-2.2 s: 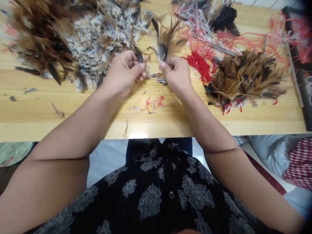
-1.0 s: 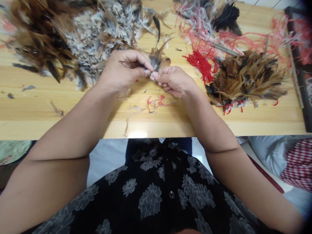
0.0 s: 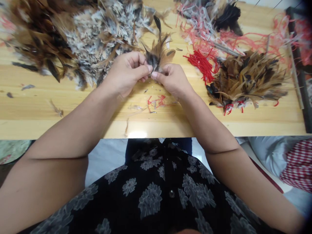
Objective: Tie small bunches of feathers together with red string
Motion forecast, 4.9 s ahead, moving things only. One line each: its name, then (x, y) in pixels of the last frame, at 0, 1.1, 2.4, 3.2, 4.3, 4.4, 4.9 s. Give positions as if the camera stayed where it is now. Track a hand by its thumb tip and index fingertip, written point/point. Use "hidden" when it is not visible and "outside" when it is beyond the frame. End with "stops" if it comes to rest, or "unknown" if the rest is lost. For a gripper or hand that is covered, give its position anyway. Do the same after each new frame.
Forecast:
small bunch of brown feathers: (156, 57) (170, 43) (158, 54) (158, 55) (180, 30) (181, 30) (161, 49)
black and brown feather: hidden hidden hidden hidden (162, 70) (159, 66) (151, 51)
left hand: (156, 69)/(139, 67) (151, 69)/(139, 65) (153, 65)/(140, 66) (158, 67)/(141, 65) (157, 76)/(150, 74) (155, 72)/(146, 70) (154, 60)/(140, 64)
right hand: (148, 73)/(161, 77) (156, 57)/(170, 67) (152, 68)/(163, 76) (141, 71)/(163, 76) (156, 47)/(174, 58) (156, 46)/(174, 57) (152, 65)/(163, 73)

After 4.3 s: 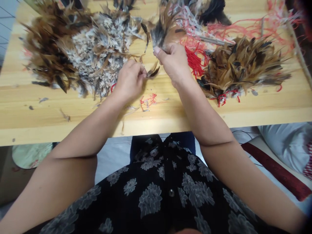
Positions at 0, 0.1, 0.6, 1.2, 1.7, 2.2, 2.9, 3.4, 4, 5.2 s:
small bunch of brown feathers: (162, 31) (163, 30) (149, 52) (146, 57) (147, 54) (146, 57) (149, 55) (145, 57) (143, 55) (130, 53)
black and brown feather: (153, 71) (150, 67) (140, 55) hidden hidden hidden hidden hidden hidden hidden
left hand: (150, 77)/(142, 76) (148, 73)/(138, 73) (144, 62)/(131, 68) (149, 73)/(137, 72) (154, 75)/(140, 72) (150, 68)/(137, 73) (144, 68)/(134, 70) (141, 70)/(133, 70) (143, 69)/(136, 73) (146, 66)/(131, 72)
right hand: (144, 50)/(161, 58) (144, 50)/(161, 57) (144, 67)/(154, 73) (142, 71)/(151, 78) (146, 69)/(152, 76) (146, 71)/(151, 78) (128, 73)/(145, 75) (139, 76)/(152, 79) (136, 74)/(147, 79) (122, 78)/(140, 82)

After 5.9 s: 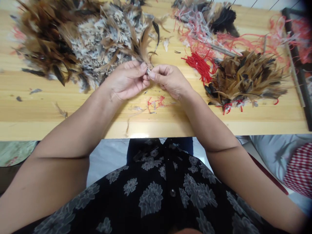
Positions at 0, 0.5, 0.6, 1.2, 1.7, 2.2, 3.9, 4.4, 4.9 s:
small bunch of brown feathers: (140, 49) (143, 50) (145, 51) (150, 51) (152, 50) (154, 51) (155, 51) (154, 53) (150, 50)
left hand: (151, 62)/(140, 69) (155, 69)/(140, 73) (157, 69)/(141, 73) (158, 64)/(144, 70) (155, 65)/(145, 70) (158, 65)/(144, 69) unknown
right hand: (130, 62)/(150, 79) (135, 71)/(151, 79) (137, 74)/(152, 80) (135, 61)/(151, 75) (138, 64)/(153, 77) (140, 59)/(154, 74) (149, 70)/(155, 78) (136, 70)/(150, 79) (134, 74)/(150, 82)

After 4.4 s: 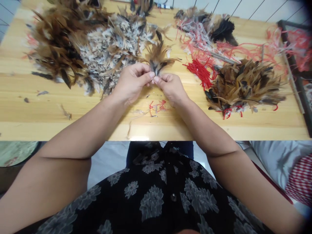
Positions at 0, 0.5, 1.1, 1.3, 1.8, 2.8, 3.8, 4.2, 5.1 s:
small bunch of brown feathers: (157, 60) (153, 57) (150, 55) (146, 56) (147, 54) (144, 53) (151, 56) (147, 52) (168, 37)
left hand: (160, 72)/(150, 76) (167, 74)/(151, 80) (169, 60)/(153, 73) (168, 61)/(154, 72) (169, 62)/(155, 72) (160, 64)/(149, 67) (159, 74)/(145, 71) (152, 66)/(141, 66) (120, 53)/(123, 53)
right hand: (139, 75)/(152, 83) (138, 79)/(152, 86) (147, 80)/(155, 81) (146, 76)/(156, 79) (147, 75)/(156, 80) (144, 71)/(153, 76) (140, 72)/(153, 81) (141, 66)/(149, 78) (163, 52)/(167, 63)

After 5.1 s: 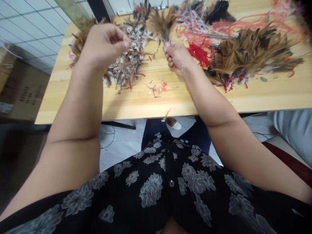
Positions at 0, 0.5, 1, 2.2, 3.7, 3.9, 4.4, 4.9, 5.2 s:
small bunch of brown feathers: (162, 27) (161, 26) (152, 36) (152, 38) (155, 36) (161, 43) (152, 75) (157, 44) (161, 42)
piece of red string: (140, 75) (136, 76) (127, 69) (148, 68) hidden (164, 61) stops
left hand: (127, 50)/(129, 48) (127, 84)/(126, 85) (115, 58)/(119, 58) (150, 57)/(152, 59) unknown
right hand: (161, 43)/(165, 50) (155, 43)/(162, 51) (149, 51)/(159, 60) (155, 53)/(160, 62) (157, 54)/(161, 59) (164, 57)/(165, 61) (159, 72)/(161, 73) (156, 63)/(160, 63) (159, 69)/(163, 63)

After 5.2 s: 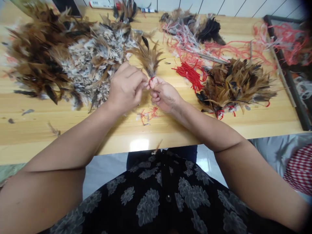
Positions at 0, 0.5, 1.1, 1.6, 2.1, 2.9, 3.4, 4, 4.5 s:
left hand: (152, 82)/(145, 89) (151, 71)/(144, 81) (142, 79)/(139, 78) (145, 86)/(147, 78) (144, 85)/(148, 78) (148, 87)/(146, 79) (152, 81)/(143, 76) (152, 86)/(147, 80) (148, 80)/(148, 77)
right hand: (147, 88)/(152, 85) (142, 83)/(151, 84) (142, 83)/(150, 86) (142, 83)/(149, 85) (140, 85)/(145, 85) (140, 84)/(148, 86) (140, 79)/(149, 86) (145, 83)/(149, 84) (144, 81)/(148, 85)

